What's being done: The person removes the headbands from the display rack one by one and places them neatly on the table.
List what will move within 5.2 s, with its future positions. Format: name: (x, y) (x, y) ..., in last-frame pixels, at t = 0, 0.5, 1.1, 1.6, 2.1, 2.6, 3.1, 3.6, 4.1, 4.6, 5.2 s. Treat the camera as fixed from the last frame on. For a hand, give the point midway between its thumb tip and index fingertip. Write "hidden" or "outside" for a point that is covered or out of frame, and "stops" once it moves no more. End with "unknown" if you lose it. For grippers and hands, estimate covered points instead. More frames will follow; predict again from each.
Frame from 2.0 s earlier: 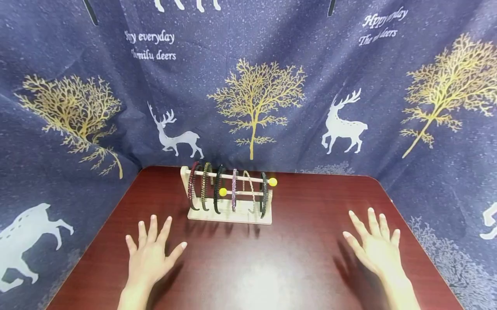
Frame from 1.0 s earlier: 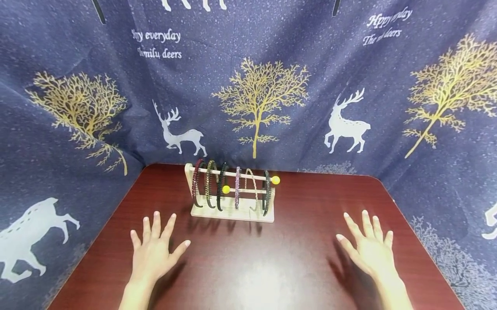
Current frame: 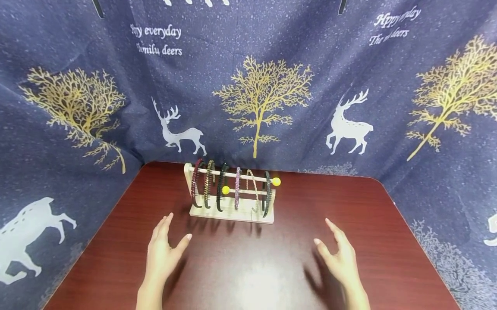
dark gray beaded headband: (268, 192) (268, 192) (268, 192) (268, 192) (268, 192) (268, 192) (272, 189) (275, 184) (276, 183) (278, 179) (292, 172)
left hand: (178, 226) (180, 222) (183, 216) (186, 210) (190, 208) (194, 208) (195, 211) stops
right hand: (321, 232) (298, 227) (280, 224) (277, 215) (267, 213) (264, 216) (266, 213) (269, 209) (273, 209) (277, 203) (285, 195)

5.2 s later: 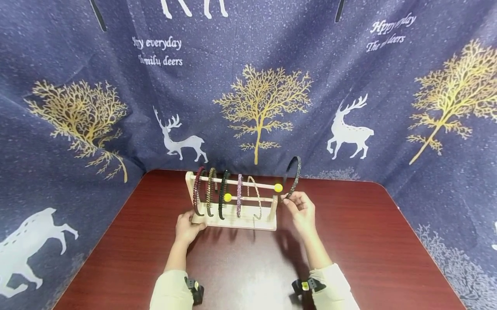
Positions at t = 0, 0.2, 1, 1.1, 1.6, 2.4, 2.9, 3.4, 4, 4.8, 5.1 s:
dark gray beaded headband: (293, 177) (300, 181) (306, 194) (307, 194) (302, 194) (295, 198) stops
right hand: (287, 200) (292, 202) (303, 211) (303, 211) (300, 208) (292, 212) (291, 214) (291, 212) (286, 214) (264, 214) (259, 214)

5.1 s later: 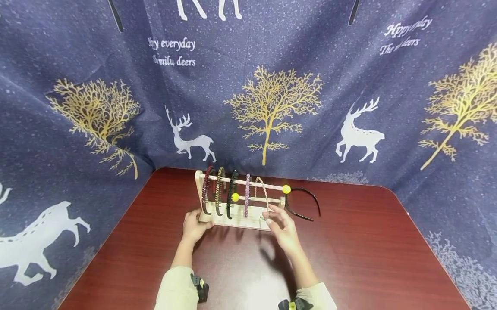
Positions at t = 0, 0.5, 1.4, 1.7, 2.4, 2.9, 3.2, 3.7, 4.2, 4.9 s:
thin peach beaded headband: (262, 196) (262, 197) (266, 187) (276, 184) (296, 181) (313, 186) (321, 189) (333, 195) (346, 200) (339, 203)
right hand: (267, 214) (266, 217) (270, 207) (279, 205) (297, 202) (311, 205) (318, 207) (324, 209) (333, 210) (329, 214)

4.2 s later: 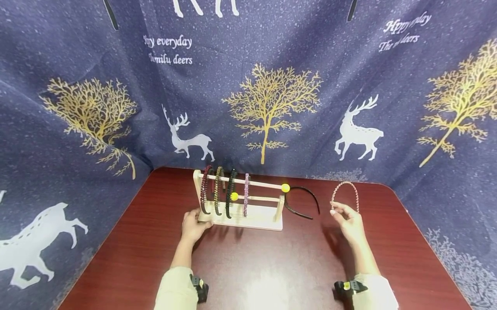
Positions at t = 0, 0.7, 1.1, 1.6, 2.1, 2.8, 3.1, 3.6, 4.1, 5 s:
thin peach beaded headband: (345, 199) (338, 201) (337, 201) (336, 204) stops
right hand: (332, 208) (328, 213) (327, 212) (325, 213) (322, 210) (305, 209) (298, 212) (284, 214) (267, 213) (246, 209)

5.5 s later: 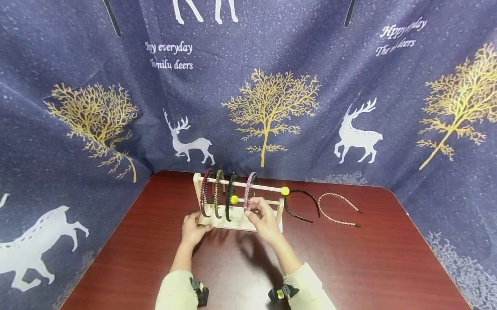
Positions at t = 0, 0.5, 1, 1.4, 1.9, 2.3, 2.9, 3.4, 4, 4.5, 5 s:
purple beaded headband: (249, 191) (255, 184) (272, 179) (288, 178) (308, 183) (325, 191) (347, 200) (365, 208) (376, 211) (380, 215) (382, 218)
right hand: (246, 210) (253, 205) (270, 201) (287, 200) (308, 202) (324, 207) (344, 215) (361, 220) (371, 221) (375, 224) (376, 225)

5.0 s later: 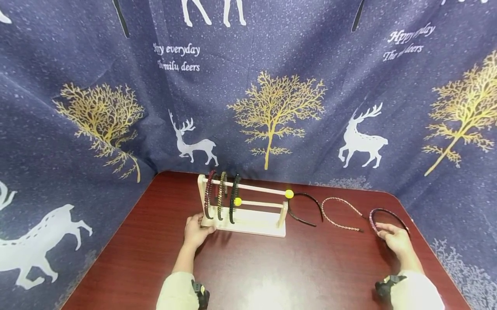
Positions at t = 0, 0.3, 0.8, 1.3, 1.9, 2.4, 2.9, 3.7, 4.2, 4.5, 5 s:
right hand: (380, 231) (377, 230) (371, 222) (348, 216) (320, 220) (296, 223) (275, 227) (246, 223) (235, 216) (230, 216) (233, 210)

